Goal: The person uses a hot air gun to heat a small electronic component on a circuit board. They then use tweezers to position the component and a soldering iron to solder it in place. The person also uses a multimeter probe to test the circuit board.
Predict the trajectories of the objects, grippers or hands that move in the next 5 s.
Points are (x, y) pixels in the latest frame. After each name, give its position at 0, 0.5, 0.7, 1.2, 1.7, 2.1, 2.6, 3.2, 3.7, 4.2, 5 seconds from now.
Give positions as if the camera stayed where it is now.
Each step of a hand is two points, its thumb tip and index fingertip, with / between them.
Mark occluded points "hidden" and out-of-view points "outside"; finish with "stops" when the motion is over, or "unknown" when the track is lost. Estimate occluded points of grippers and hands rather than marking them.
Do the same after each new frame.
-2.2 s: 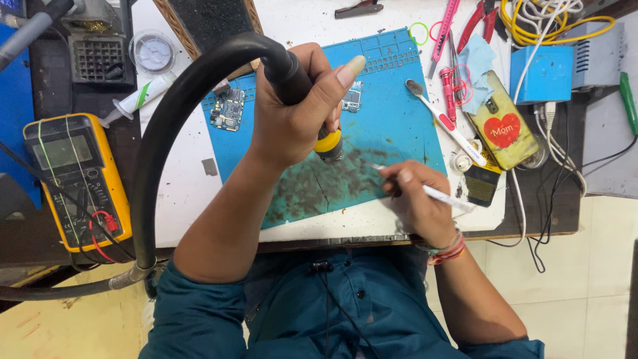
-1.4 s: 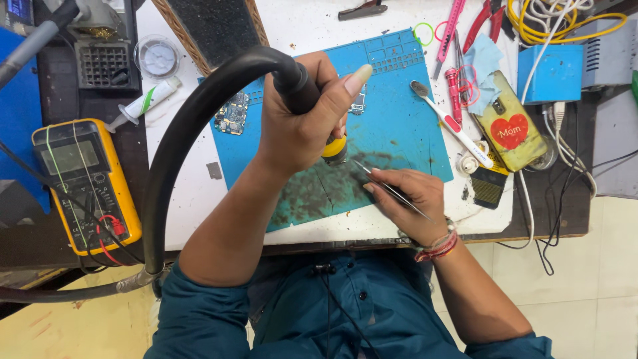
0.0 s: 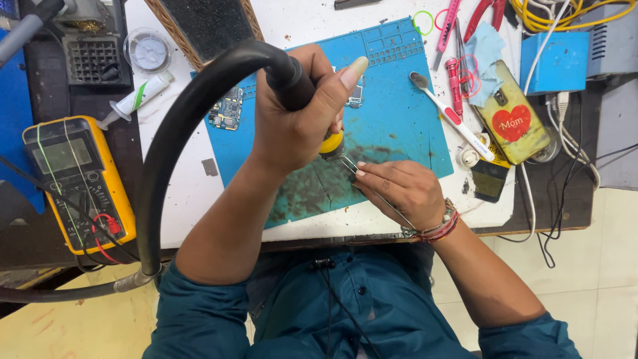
black and yellow hot air gun: (309, 112) (308, 112) (305, 110) (306, 110) (308, 105) (307, 106) (307, 104) (296, 116) (266, 194) outside outside
metal tweezers: (379, 193) (380, 193) (378, 193) (378, 192) (379, 189) (379, 188) (380, 188) (380, 191) (421, 153) (437, 160) (432, 162)
left hand: (353, 74)/(326, 103) (352, 73)/(325, 103) (350, 73)/(323, 105) (353, 73)/(323, 103) (351, 68)/(323, 100) (352, 68)/(324, 101) (349, 69)/(321, 99) (325, 67)/(305, 97) (152, 233)/(213, 207) outside (0, 270)/(73, 252)
right hand: (360, 186)/(360, 173) (359, 186)/(359, 171) (359, 185)/(358, 172) (358, 184)/(357, 171) (360, 184)/(360, 169) (360, 184)/(359, 169) (360, 184)/(360, 167) (374, 185)/(360, 176) (395, 140)/(397, 129) (412, 144)/(416, 134) (408, 148)/(411, 136)

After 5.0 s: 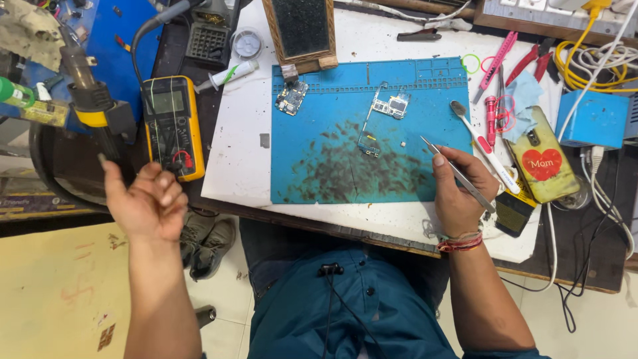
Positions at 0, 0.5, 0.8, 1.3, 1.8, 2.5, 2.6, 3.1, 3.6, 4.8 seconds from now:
black and yellow hot air gun: (96, 124) (92, 127) (98, 130) (119, 114) stops
metal tweezers: (459, 175) (453, 175) (451, 173) (449, 172) (454, 172) (446, 178) (438, 180) (421, 174) (421, 177) (444, 178)
white and green flux syringe: (227, 76) (227, 76) (227, 76) (227, 76) (235, 84) (365, 141) (362, 141) (359, 145) (359, 146) (320, 103)
left hand: (106, 166)/(154, 173) (118, 167)/(100, 157) (101, 165)/(97, 132) (226, 133)/(209, 112) (237, 97)/(229, 87) (372, 150)/(362, 135) (370, 150)/(360, 134) (368, 152)/(358, 138) (368, 152)/(358, 138) (356, 146)/(368, 132)
right hand: (438, 157)/(442, 150) (434, 158)/(437, 149) (433, 157)/(436, 148) (430, 156)/(434, 147) (436, 154)/(438, 145) (424, 168)/(431, 152) (411, 170)/(419, 155) (392, 164)/(400, 148) (393, 166)/(401, 150) (424, 170)/(426, 159)

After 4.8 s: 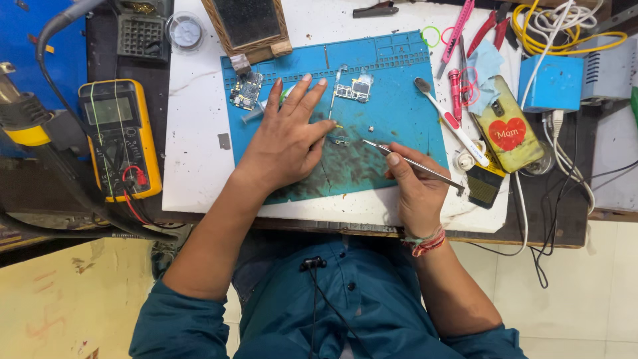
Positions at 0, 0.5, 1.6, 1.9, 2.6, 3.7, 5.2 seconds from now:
metal tweezers: (414, 164) (404, 161) (395, 163) (397, 163) (412, 162) (410, 138) (410, 138)
phone circuit board with long thin arm: (350, 92) (334, 94) (330, 96) (331, 96) (329, 97) (324, 96) (324, 101)
green soldering iron: (635, 100) hidden hidden hidden hidden (633, 99) outside
left hand: (321, 140)/(331, 124) (342, 156)/(335, 145) (346, 155)/(338, 149) (346, 155)/(337, 149) (345, 160)/(338, 142) (342, 156)/(333, 144) (341, 161)/(334, 149)
right hand: (392, 158)/(393, 146) (379, 156)/(383, 144) (371, 154)/(374, 144) (372, 155)/(375, 144) (388, 155)/(392, 140) outside/(604, 95) outside

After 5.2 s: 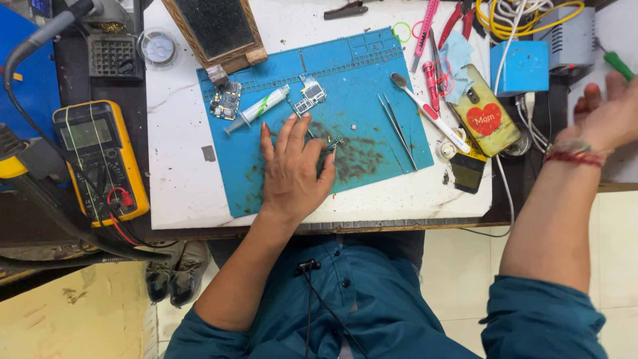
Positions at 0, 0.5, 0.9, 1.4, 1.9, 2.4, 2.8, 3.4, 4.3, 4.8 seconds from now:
green soldering iron: (617, 64) (419, 168) (383, 182) (377, 182) (378, 181) (376, 183) (376, 182) (378, 182) stops
left hand: (331, 157)/(323, 146) (332, 158)/(324, 147) (332, 157)/(324, 145) (333, 157)/(325, 144) (332, 157)/(324, 144) (332, 157)/(324, 145) (332, 157)/(324, 145) (332, 157)/(324, 146) (332, 157)/(324, 147) (343, 176)/(359, 144)
right hand: outside/(622, 78) (423, 171)/(425, 158) (366, 172)/(371, 165) stops

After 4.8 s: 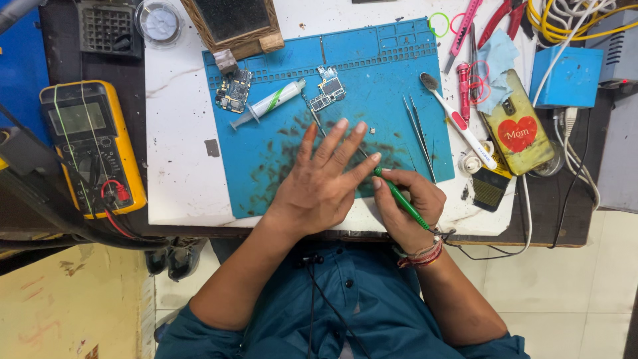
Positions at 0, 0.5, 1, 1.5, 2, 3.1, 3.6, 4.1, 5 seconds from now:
green soldering iron: (398, 195) (398, 197) (401, 197) (399, 198) (400, 200) (365, 201) (332, 193) (366, 232) (356, 223)
left hand: (355, 184)/(377, 154) (362, 201)/(376, 155) (368, 208)/(374, 155) (363, 209)/(379, 155) (357, 196)/(376, 158) (346, 165)/(372, 168) (319, 163)/(342, 172) (366, 205)/(388, 201) (354, 191)/(375, 194)
right hand: (378, 180)/(385, 172) (380, 181)/(387, 175) (382, 180)/(389, 176) (380, 182)/(388, 176) (378, 183)/(386, 177) (359, 221)/(384, 189) (616, 141)/(613, 139) (592, 102)/(592, 101) (573, 133)/(575, 134)

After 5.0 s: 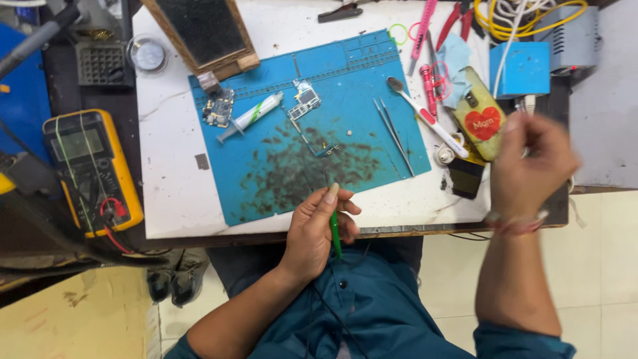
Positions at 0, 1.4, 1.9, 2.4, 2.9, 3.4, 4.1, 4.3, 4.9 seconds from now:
left hand: (328, 193)/(350, 195) (329, 208)/(335, 204) (326, 207)/(325, 210) (327, 207)/(333, 204) (326, 209)/(332, 200) (328, 209)/(332, 190) (327, 207)/(334, 203) (325, 208)/(330, 196) (329, 206)/(336, 197)
right hand: (516, 120)/(519, 121) (334, 236)/(337, 223) stops

